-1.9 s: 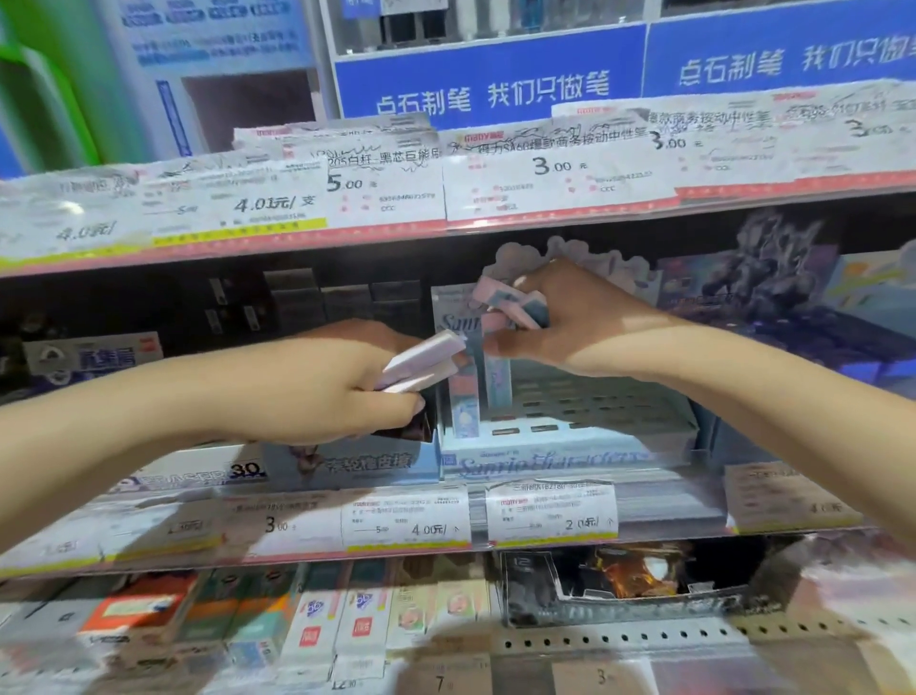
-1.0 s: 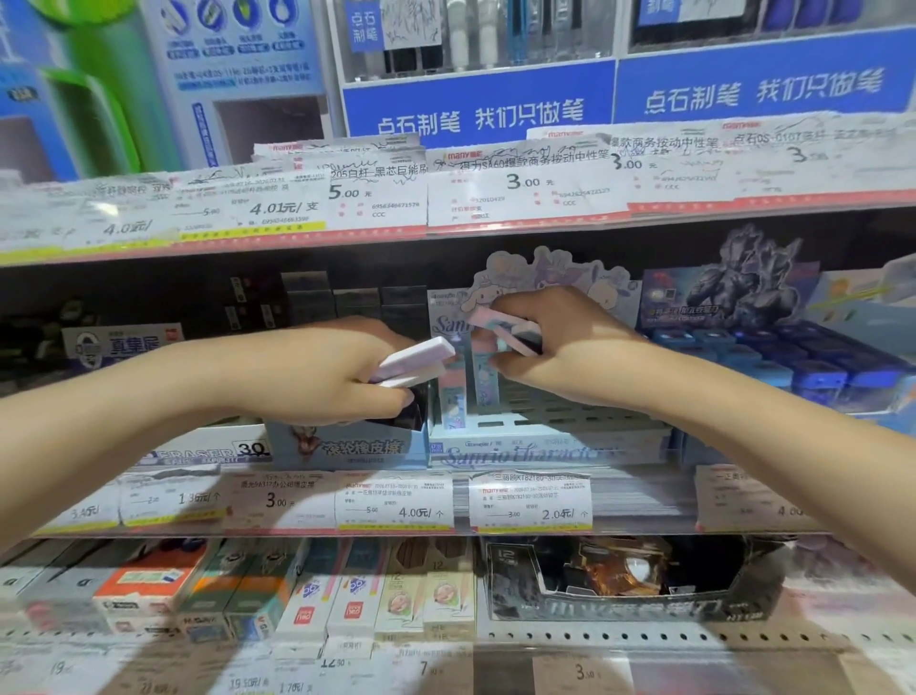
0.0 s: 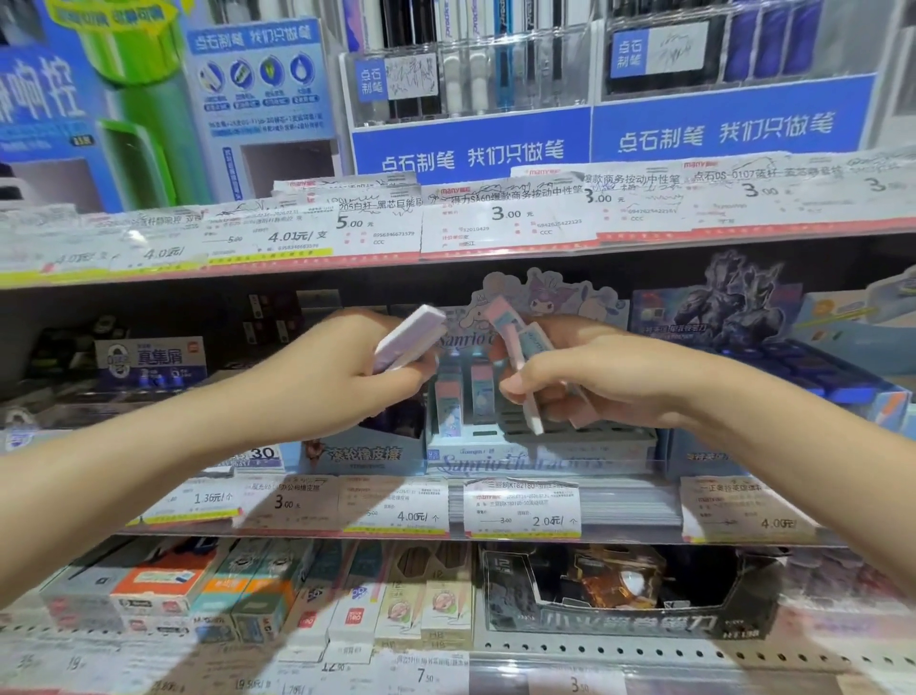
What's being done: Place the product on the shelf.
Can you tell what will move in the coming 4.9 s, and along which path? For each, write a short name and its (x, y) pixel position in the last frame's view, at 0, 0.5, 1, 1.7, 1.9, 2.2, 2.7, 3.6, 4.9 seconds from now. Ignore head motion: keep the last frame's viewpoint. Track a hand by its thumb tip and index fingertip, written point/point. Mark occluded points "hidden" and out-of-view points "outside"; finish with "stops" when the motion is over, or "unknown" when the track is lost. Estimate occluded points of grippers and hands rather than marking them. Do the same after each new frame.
pink and blue eraser: (527, 401) (500, 409) (498, 410) (489, 388) (488, 389) (484, 398) (486, 401) hidden hidden
pink and blue eraser: (510, 327) (507, 334) (509, 326) (499, 339) (494, 339) (484, 358) (482, 348) (481, 395) (482, 402)
pink and blue eraser: (551, 365) (533, 361) (540, 355) hidden hidden hidden (519, 353) (529, 352) (524, 364)
purple eraser: (430, 356) (452, 317) (456, 319) (419, 385) (418, 386) (415, 386) (420, 388) (438, 324) (411, 390)
purple eraser: (409, 338) (430, 305) (433, 305) (424, 366) (421, 368) (418, 366) (424, 367) (415, 307) (415, 373)
left hand: (441, 364)/(388, 387) (497, 360)/(419, 396) (498, 354)/(450, 414) (416, 401)/(383, 406) (416, 405)/(381, 411) (411, 406)/(373, 415) (418, 404)/(388, 410) (476, 353)/(421, 410) (411, 408)/(381, 413)
right hand: (499, 390)/(507, 390) (455, 405)/(493, 410) (469, 384)/(474, 366) (472, 372)/(495, 348) (475, 370)/(496, 352) (473, 381)/(486, 377) (471, 356)/(508, 376) (465, 384)/(458, 354) (476, 370)/(504, 396)

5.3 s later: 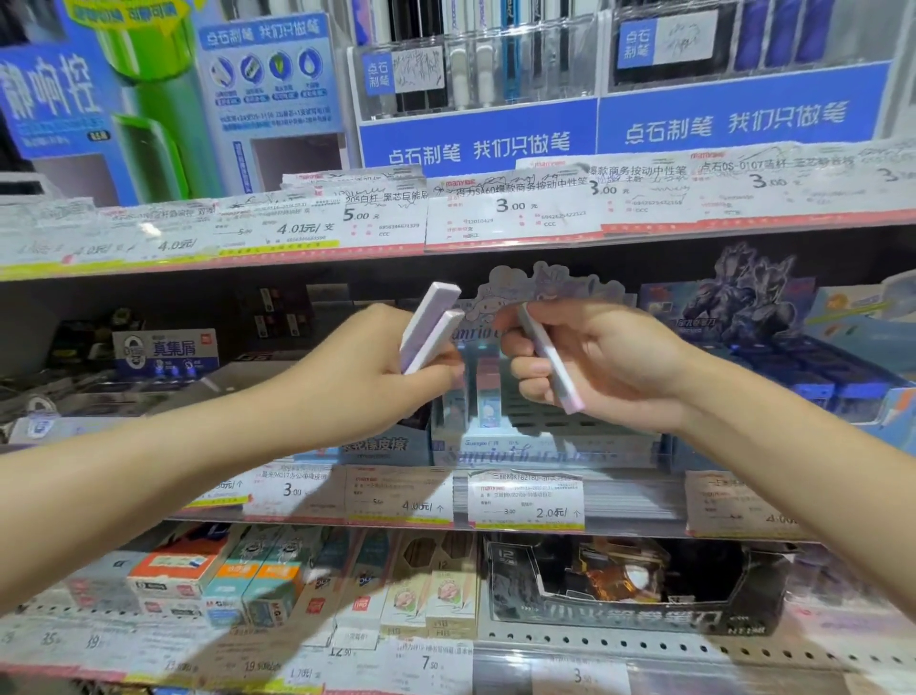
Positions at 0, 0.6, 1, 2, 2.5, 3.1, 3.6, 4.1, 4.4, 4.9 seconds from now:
pink and blue eraser: (550, 360) (513, 337) (487, 378) (525, 342) (518, 356) (520, 369) (518, 376) hidden hidden hidden
purple eraser: (437, 341) (441, 391) (435, 330) (439, 375) (437, 367) (437, 364) (437, 363) (449, 390) (470, 390) (483, 370)
purple eraser: (426, 324) (423, 323) (415, 308) (445, 360) (441, 349) (441, 346) (440, 345) (460, 342) (446, 362) (434, 318)
pink and blue eraser: hidden (413, 470) hidden hidden hidden hidden hidden (379, 460) (394, 469) (383, 438)
left hand: (458, 364)/(416, 386) (484, 316)/(501, 385) (494, 343)/(446, 395) (428, 398)/(404, 396) (422, 393)/(380, 417) (416, 394)/(375, 413) (424, 391)/(382, 415) (524, 399)/(491, 442) (479, 316)/(520, 413) (469, 343)/(436, 396)
right hand: (516, 308)/(490, 330) (510, 358)/(500, 337) (517, 381)/(503, 300) (530, 333)/(507, 287) (531, 350)/(503, 314) (531, 365)/(508, 340) (548, 355)/(505, 339) (450, 343)/(458, 318) (476, 349)/(479, 334) (488, 384)/(509, 388)

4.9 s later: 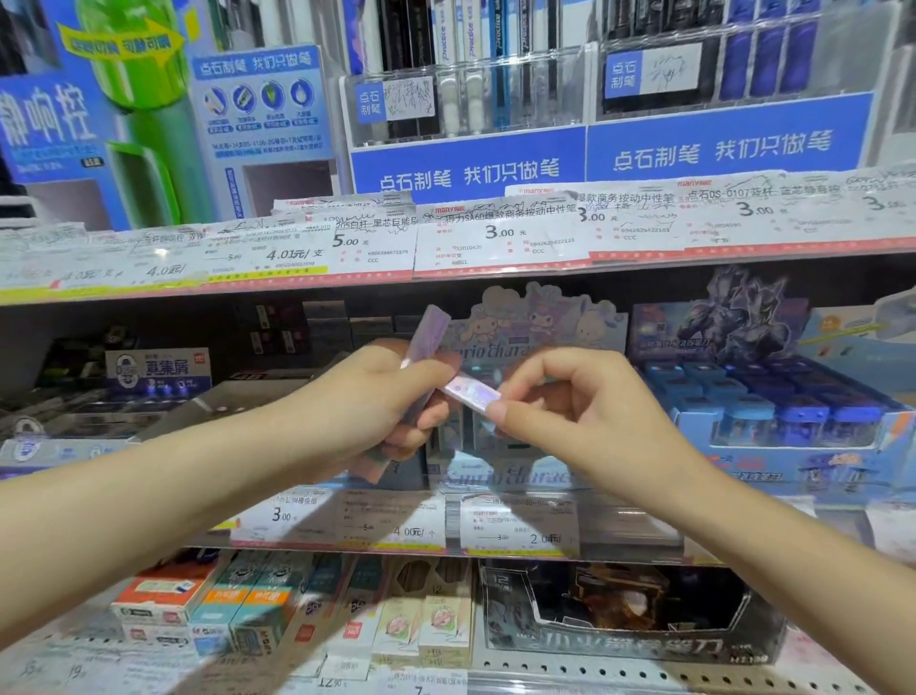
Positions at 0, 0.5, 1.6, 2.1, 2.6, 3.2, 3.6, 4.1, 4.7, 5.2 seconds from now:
purple eraser: (474, 394) (530, 358) (519, 391) (512, 396) (512, 398) (512, 402) hidden hidden hidden hidden
purple eraser: (425, 341) (446, 383) (442, 412) (436, 406) (434, 406) (440, 404) (456, 374) (488, 387) (524, 362) (510, 401)
pink and blue eraser: (372, 464) hidden hidden hidden hidden hidden hidden (402, 370) hidden hidden
left hand: (461, 365)/(426, 421) (439, 391)/(458, 383) (437, 404)/(491, 368) (431, 405)/(471, 382) (426, 409)/(472, 387) (433, 416)/(449, 426) (486, 403)/(485, 445) (471, 384)/(444, 398) (416, 414)/(498, 387) (416, 414)/(507, 380)
right hand: (480, 409)/(501, 413) (524, 351)/(502, 303) (548, 363)/(513, 355) (506, 372)/(491, 366) (514, 366)/(495, 360) (513, 374)/(507, 379) (493, 368)/(465, 324) (502, 382)/(501, 372) (522, 363)/(511, 320) (512, 385)/(496, 375)

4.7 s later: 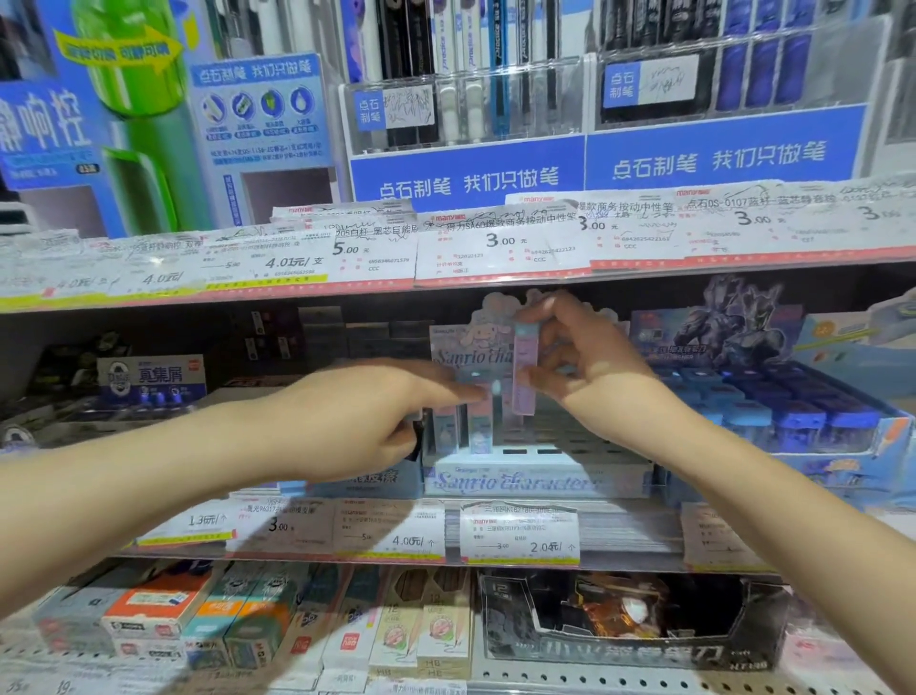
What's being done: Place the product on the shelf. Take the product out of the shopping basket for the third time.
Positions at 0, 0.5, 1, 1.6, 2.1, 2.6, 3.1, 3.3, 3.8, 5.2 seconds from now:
purple eraser: (524, 370) (509, 409) (513, 411) (518, 413) (518, 413) hidden hidden hidden hidden hidden
pink and blue eraser: hidden hidden hidden (405, 386) (454, 396) (482, 393) (516, 387) (512, 390) (511, 413) (530, 426)
left hand: (415, 422)/(497, 395) (416, 422)/(506, 387) (414, 412)/(505, 385) (410, 415)/(461, 355) (464, 425)/(502, 398) (471, 401)/(467, 403) (428, 442)/(492, 396) (428, 441)/(504, 399) (427, 442)/(503, 394) (523, 510)/(509, 483)
right hand: (521, 370)/(510, 327) (511, 392)/(495, 382) (545, 374)/(500, 375) (519, 376)/(473, 345) (472, 362)/(471, 362) (487, 405)/(482, 359) (509, 381)/(508, 345) (505, 387)/(506, 352) (506, 403)/(504, 385) (580, 461)/(561, 440)

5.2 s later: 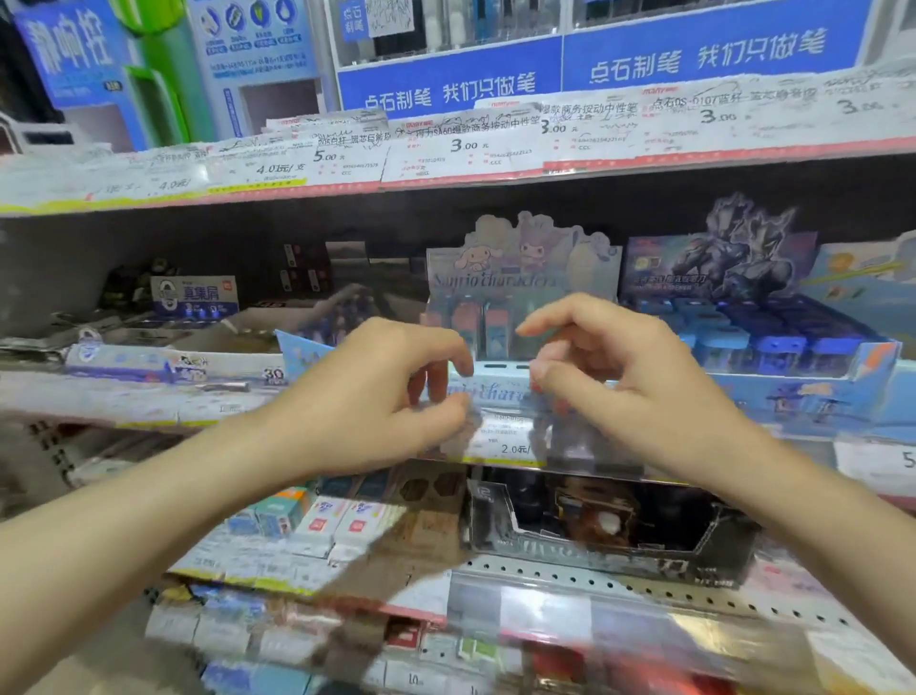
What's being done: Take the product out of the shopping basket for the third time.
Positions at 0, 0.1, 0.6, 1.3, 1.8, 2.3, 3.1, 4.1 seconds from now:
left hand: (473, 400)/(472, 384) (467, 453)/(467, 439) outside outside outside outside outside outside
right hand: (529, 361)/(513, 342) (515, 406)/(510, 404) outside outside outside outside outside outside

